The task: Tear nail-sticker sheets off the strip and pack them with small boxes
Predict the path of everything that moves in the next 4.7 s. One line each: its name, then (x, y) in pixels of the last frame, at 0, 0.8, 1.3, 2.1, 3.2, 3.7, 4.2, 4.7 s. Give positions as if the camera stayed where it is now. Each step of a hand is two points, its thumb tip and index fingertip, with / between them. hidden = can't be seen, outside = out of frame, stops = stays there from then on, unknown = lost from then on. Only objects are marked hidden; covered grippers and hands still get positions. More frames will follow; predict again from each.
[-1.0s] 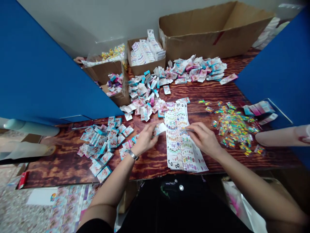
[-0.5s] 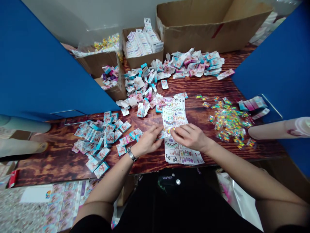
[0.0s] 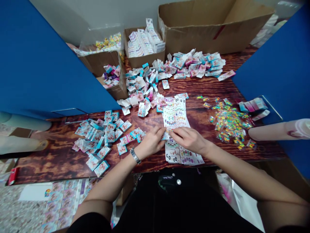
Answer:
left hand: (165, 140)/(168, 128) (169, 138)/(168, 128) (170, 141)/(169, 131) (171, 141)/(173, 134) (167, 139)/(168, 125) (166, 136)/(166, 123) (167, 138)/(166, 124) (169, 139)/(168, 125)
right hand: (175, 136)/(169, 135) (175, 143)/(167, 140) (177, 143)/(168, 141) (173, 137)/(173, 126) (170, 133)/(170, 131) (173, 137)/(168, 130) (172, 137)/(172, 129) (172, 135)/(174, 129)

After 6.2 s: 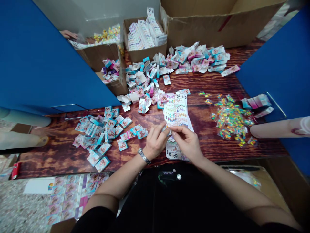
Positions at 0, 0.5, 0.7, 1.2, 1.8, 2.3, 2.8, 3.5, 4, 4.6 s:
small blue and pink printed box: (169, 131) (169, 134) (168, 134) (170, 134) (177, 135) (179, 144) (174, 147) (155, 138) (133, 133) hidden
left hand: (168, 135)/(170, 130) (168, 136)/(171, 131) (169, 137)/(170, 126) (173, 138)/(175, 124) (184, 142)/(187, 124) (192, 152)/(192, 138) (187, 152)/(183, 141) (157, 145)/(142, 127) (125, 136)/(120, 124) (140, 132)/(139, 120)
right hand: (173, 132)/(170, 129) (173, 141)/(168, 133) (174, 137)/(171, 131) (177, 136)/(176, 129) (184, 141)/(181, 128) (186, 149)/(175, 133) (179, 148)/(170, 136) (160, 137)/(157, 129) (143, 130)/(140, 124) (157, 110)/(155, 107)

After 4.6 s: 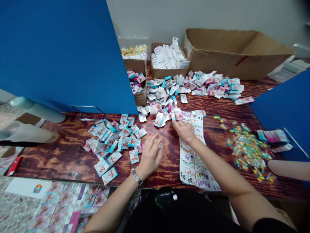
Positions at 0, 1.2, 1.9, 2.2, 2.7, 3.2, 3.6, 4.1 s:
small blue and pink printed box: (175, 120) hidden (172, 154) stops
long nail-sticker strip: (187, 148) (187, 148) (191, 145) (192, 142) (190, 143) stops
small nail-sticker sheet: hidden hidden (202, 161) (210, 161) (203, 160) (212, 144) (219, 132) (217, 141)
small clear packet with yellow contents: hidden hidden hidden hidden hidden hidden (222, 135) (222, 142)
left hand: (161, 148)/(164, 136) (176, 162)/(182, 159) (201, 158)/(206, 163) (207, 160)/(205, 158) (209, 174)/(209, 160) (208, 165)/(202, 155) (195, 164)/(189, 157) (175, 162)/(174, 154)
right hand: (175, 126)/(172, 123) (202, 146)/(199, 135) (207, 163)/(200, 159) (222, 161)/(213, 156) (205, 171)/(198, 164) (217, 146)/(212, 144) (224, 130)/(223, 130) (216, 139)/(216, 138)

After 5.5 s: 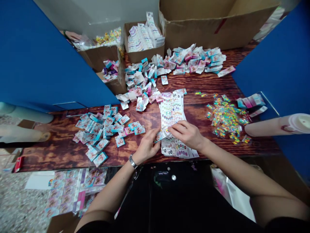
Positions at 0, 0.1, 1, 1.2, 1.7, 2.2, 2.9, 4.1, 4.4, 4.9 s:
small blue and pink printed box: (161, 135) (162, 135) (164, 138) (164, 137) (165, 135) (166, 134) (161, 138) (130, 128) stops
small nail-sticker sheet: hidden hidden hidden hidden hidden hidden hidden (176, 129) (165, 134) (169, 133)
left hand: (160, 141)/(162, 128) (159, 141)/(163, 128) (162, 139)/(169, 128) (163, 140)/(168, 129) (165, 138)/(169, 131) (164, 138)/(166, 124) (158, 140)/(159, 125) (174, 138)/(176, 136) (170, 142)/(171, 130) (173, 135)/(177, 132)
right hand: (175, 131)/(169, 130) (174, 132)/(169, 132) (170, 145)/(163, 144) (170, 145)/(161, 143) (170, 135)/(170, 124) (168, 132)/(168, 128) (169, 137)/(163, 129) (184, 124)/(179, 117) (172, 141)/(165, 135) (172, 136)/(169, 132)

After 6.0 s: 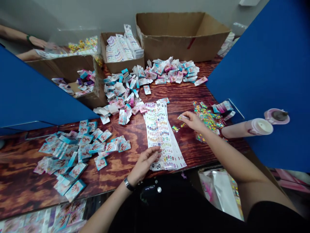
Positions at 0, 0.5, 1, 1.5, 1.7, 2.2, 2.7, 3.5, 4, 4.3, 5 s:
small blue and pink printed box: (123, 117) (123, 117) (123, 116) (143, 147) (144, 147) (147, 149) (148, 149) (152, 149) (151, 149) (151, 150) (125, 158)
small nail-sticker sheet: (181, 117) (174, 128) (177, 129) (152, 139) (152, 141) (151, 144) hidden hidden hidden hidden hidden
small clear packet with yellow contents: (184, 118) (175, 128) (179, 130) (155, 136) (153, 140) (151, 144) hidden hidden hidden hidden hidden
left hand: (159, 152)/(160, 148) (140, 132)/(140, 126) (127, 120)/(122, 115) (141, 139)/(148, 147) (142, 140)/(149, 148) (153, 152)/(149, 142) (151, 152)/(150, 141) (152, 153)/(154, 143) (152, 153)/(149, 139) (150, 150)/(146, 136) (135, 159)/(132, 147)
right hand: (181, 118)/(180, 118) (175, 128)/(174, 127) (177, 129)/(179, 129) (160, 139)/(153, 141) (160, 144)/(152, 147) (157, 147)/(153, 148) (158, 157)/(148, 157) (155, 149)/(152, 144) (153, 147)/(151, 144) (155, 152)/(149, 144) (154, 138)/(151, 130)

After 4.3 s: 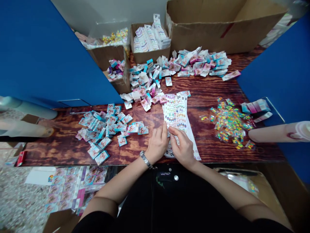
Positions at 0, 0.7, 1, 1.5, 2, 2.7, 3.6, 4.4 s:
small blue and pink printed box: (169, 135) (143, 139) (135, 141) stops
small blue and pink printed box: (146, 104) (146, 104) (146, 104) (146, 104) (146, 104) (146, 104) (148, 110) (158, 116)
small nail-sticker sheet: hidden hidden (170, 134) (173, 130) (168, 132) (203, 119) (197, 122) (180, 121)
small clear packet with yellow contents: (204, 118) (204, 118) (204, 118) (204, 118) (204, 118) (206, 116) (200, 123) (182, 121)
left hand: (167, 136)/(166, 121) (152, 141)/(151, 130) (168, 136)/(173, 142) (173, 137)/(174, 139) (172, 138)/(173, 135) (173, 140)/(175, 137) (145, 108)/(150, 107) (155, 122)/(156, 114)
right hand: (173, 137)/(169, 128) (171, 128)/(169, 120) (173, 132)/(170, 132) (180, 124)/(175, 122) (173, 137)/(168, 133) (207, 118)/(204, 118) (198, 123)/(198, 123) (182, 122)/(177, 120)

